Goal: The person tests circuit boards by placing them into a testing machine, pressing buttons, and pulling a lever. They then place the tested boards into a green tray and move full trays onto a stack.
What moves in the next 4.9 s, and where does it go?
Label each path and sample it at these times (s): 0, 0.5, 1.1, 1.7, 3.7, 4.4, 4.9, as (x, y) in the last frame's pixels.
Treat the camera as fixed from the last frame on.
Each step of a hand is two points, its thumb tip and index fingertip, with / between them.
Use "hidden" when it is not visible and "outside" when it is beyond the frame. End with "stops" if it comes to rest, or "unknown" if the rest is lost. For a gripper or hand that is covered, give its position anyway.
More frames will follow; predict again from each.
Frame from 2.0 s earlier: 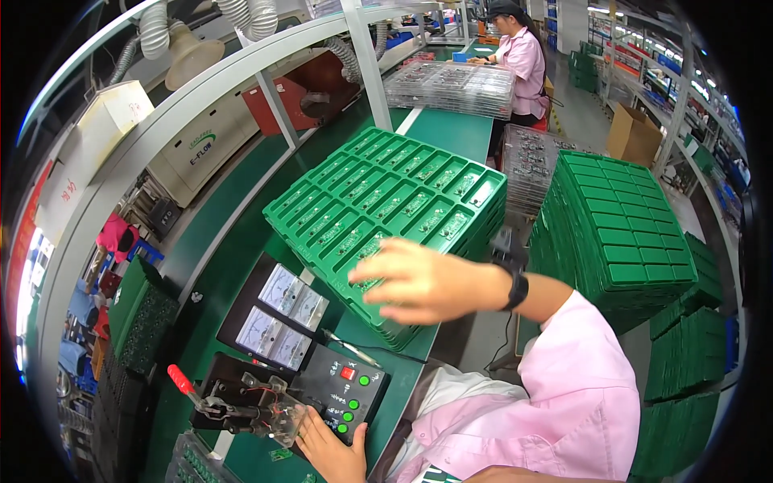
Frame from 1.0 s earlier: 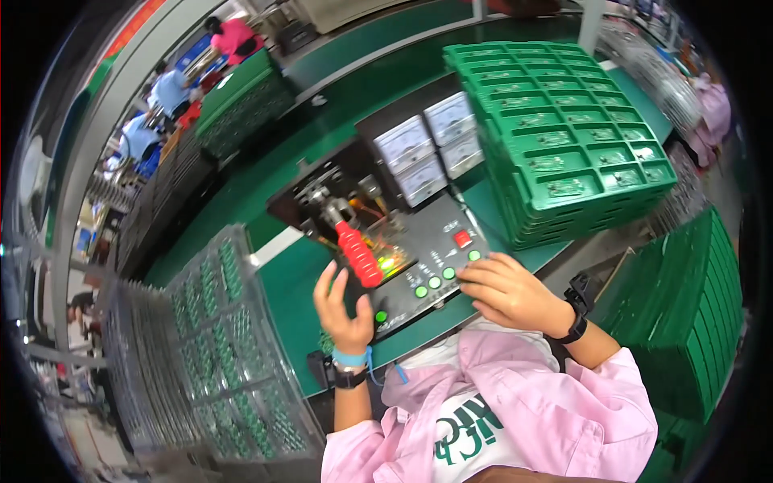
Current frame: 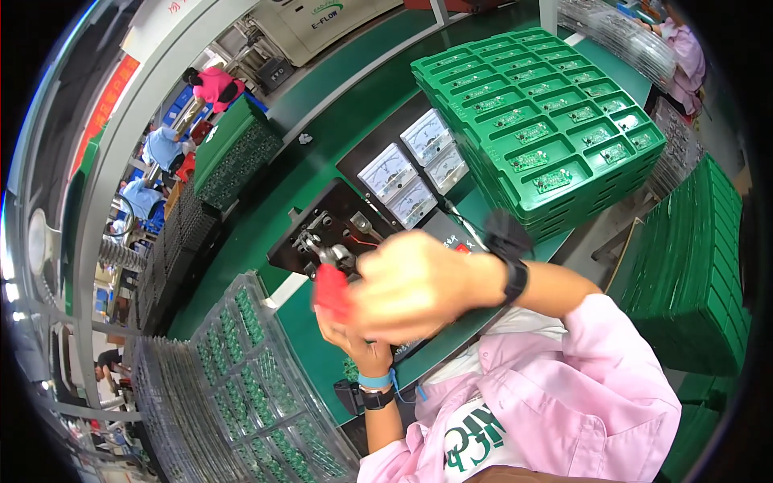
red-handled clamp lever: (331, 290) (281, 199) stops
green plastic tray: (722, 254) (722, 254) (739, 270) (743, 276) hidden hidden (713, 256)
left hand: (393, 324)/(352, 300) (366, 320)/(329, 303) (368, 323)/(331, 306) (628, 349)/(643, 333) (703, 265)/(702, 241) (678, 262)/(671, 220) (713, 261)/(712, 291)
right hand: (370, 319)/(351, 296) (622, 226)/(629, 200) (712, 295)/(714, 310) (727, 280)/(726, 298) unknown

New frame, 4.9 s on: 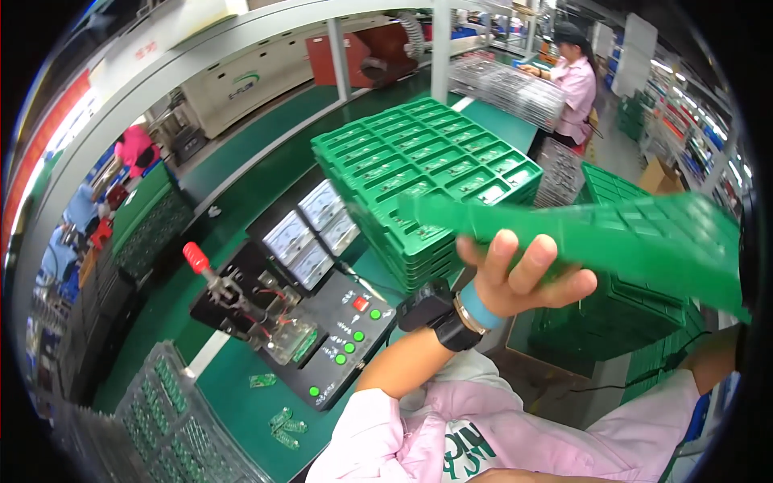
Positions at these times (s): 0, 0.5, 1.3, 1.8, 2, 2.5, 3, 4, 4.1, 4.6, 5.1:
green plastic tray: (592, 235) (593, 135) (423, 158) (431, 167) stops
small green circuit board: (304, 345) (304, 345) (304, 345) (304, 345) (304, 345) (304, 345) (304, 345) (310, 343) (318, 342) (431, 220) (430, 223)
small green circuit board: (262, 380) (262, 380) (262, 380) (262, 380) (262, 380) (270, 370) (266, 371) (244, 373) (246, 373) (249, 386) (303, 337)
left hand: (591, 238)/(577, 245) (487, 246)/(474, 220) (281, 395)/(260, 372) (255, 387)/(253, 363) (260, 388)/(257, 368) (266, 385)/(261, 370) (259, 381)/(259, 373) (240, 380)/(233, 366) (244, 379)/(235, 366) (253, 394)/(248, 383) (315, 360)/(313, 339)

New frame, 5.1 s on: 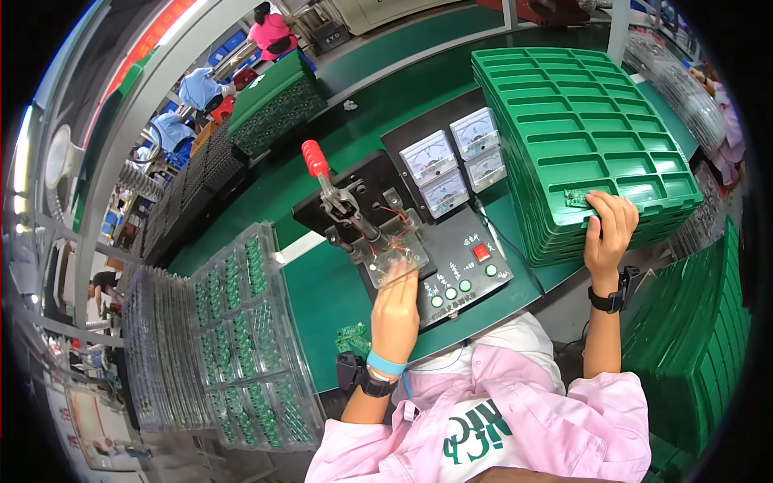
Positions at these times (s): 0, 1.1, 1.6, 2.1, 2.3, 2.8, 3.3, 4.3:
red-handled clamp lever: (314, 158) (314, 158) (314, 158) (314, 158) (314, 158) (380, 257) (394, 253) (387, 259)
left hand: (408, 289)/(414, 268) (408, 292)/(417, 270) (421, 296)/(411, 264) (436, 307)/(417, 266) (433, 313)/(421, 277) (414, 311)/(395, 282) (399, 295)/(372, 269) (412, 303)/(384, 271)
right hand: (595, 213)/(592, 196) (595, 216)/(596, 200) (578, 215)/(580, 200) (580, 219)/(581, 204) (589, 215)/(587, 201) (546, 276)/(540, 264) (463, 323)/(452, 299) (403, 320)/(375, 303)

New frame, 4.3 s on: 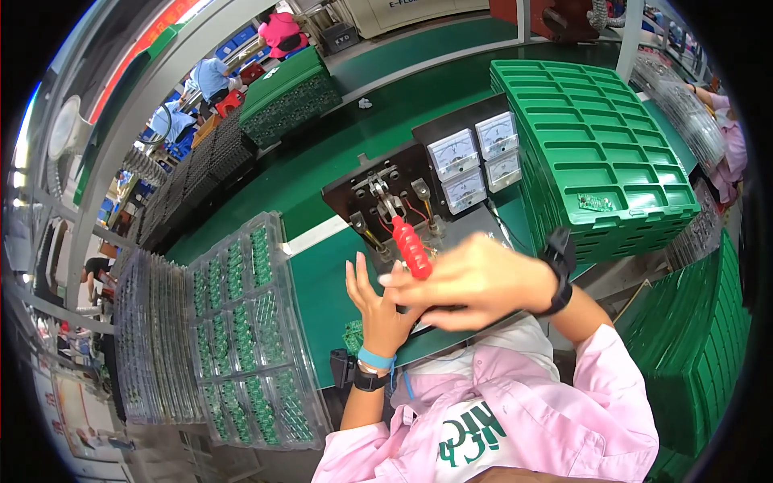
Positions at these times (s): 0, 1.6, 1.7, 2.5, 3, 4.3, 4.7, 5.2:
red-handled clamp lever: (411, 248) (352, 138) (352, 138) (352, 138) (352, 138) (352, 138) (352, 138) (411, 229)
small green circuit board: hidden (414, 259) (416, 257) (418, 255) hidden hidden (434, 261) (434, 261)
left hand: (425, 297)/(400, 263) (407, 285)/(416, 265) (410, 286)/(419, 264) (440, 296)/(426, 256) (434, 288)/(424, 249) (439, 285)/(425, 244) (421, 286)/(412, 249) (457, 305)/(444, 264)
right hand: (427, 308)/(402, 289) (589, 181)/(588, 178) (589, 181)/(588, 178) (507, 338)/(511, 334) (488, 350)/(486, 344) (520, 339)/(518, 325) (514, 334)/(510, 323) (512, 331)/(506, 324)

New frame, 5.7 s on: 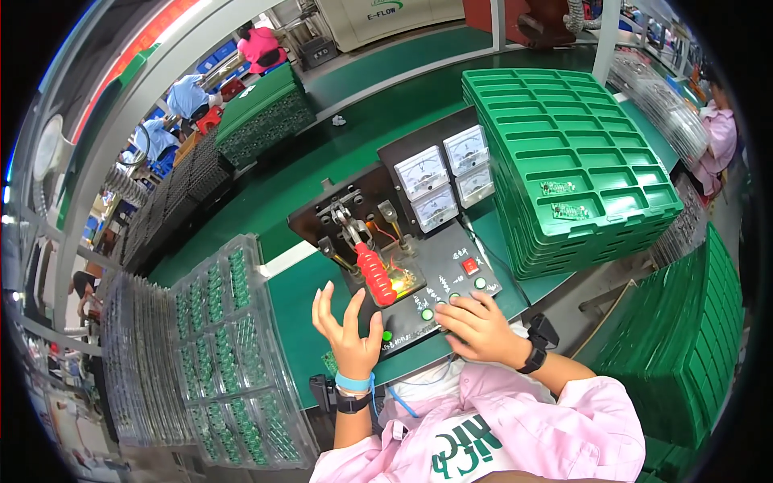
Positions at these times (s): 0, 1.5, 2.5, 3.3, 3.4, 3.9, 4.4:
red-handled clamp lever: (376, 275) (376, 275) (376, 275) (362, 282) (372, 272) (310, 169) (310, 169)
small green circuit board: (402, 281) (397, 285) (533, 173) (547, 162) stops
small green circuit board: hidden (338, 336) (390, 283) stops
left hand: (373, 315)/(357, 295) (346, 352)/(344, 339) (400, 304)/(404, 281) (413, 346)/(406, 318) (395, 342)/(388, 316) (387, 317)/(366, 289) (394, 321)/(364, 291)
right hand: (458, 332)/(445, 320) (417, 300)/(407, 284) (540, 186)/(539, 176) (357, 335)/(343, 206) (409, 354)/(395, 268) (455, 342)/(437, 321) (428, 336)/(410, 315)

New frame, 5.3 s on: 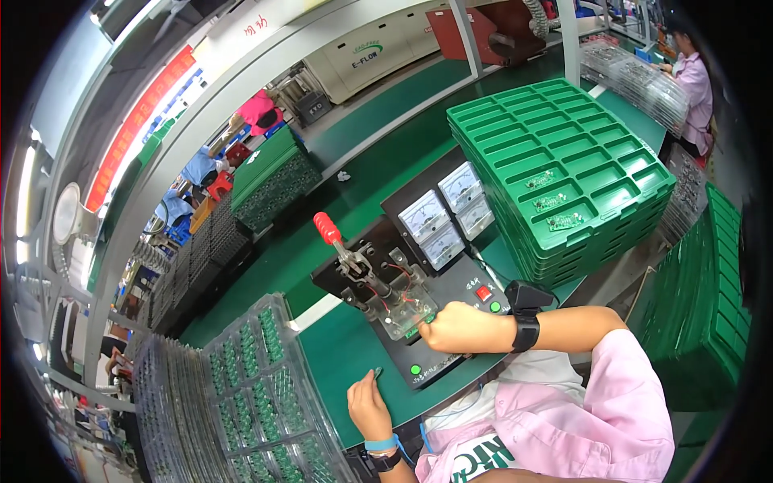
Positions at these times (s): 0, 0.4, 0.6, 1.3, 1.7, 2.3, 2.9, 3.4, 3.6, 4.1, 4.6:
red-handled clamp lever: (327, 228) (327, 228) (327, 228) (327, 228) (326, 241) (394, 315) stops
small green circuit board: (418, 327) (426, 335) (505, 227) (517, 185) (522, 163) stops
small green circuit board: (376, 373) (369, 377) (370, 373) (412, 322) (412, 325) (412, 325) (412, 325) (412, 325) (412, 325) (412, 325) (404, 325)
left hand: (372, 386)/(371, 376) (367, 385)/(365, 376) (372, 380)/(369, 371) (450, 338)/(432, 320) (466, 364)/(446, 344) (413, 350)/(385, 330) (426, 347)/(397, 324) (429, 353)/(399, 326) (426, 352)/(390, 327) (407, 358)/(359, 337) (402, 347)/(357, 332)
right hand: (438, 336)/(429, 326) (447, 337)/(445, 329) (509, 234)/(509, 225) (471, 227)/(449, 172) (387, 357)/(360, 256) (437, 359)/(413, 301) (485, 346)/(470, 320) (477, 362)/(464, 345) (458, 364)/(440, 350) (413, 360)/(411, 347) (422, 347)/(428, 339)

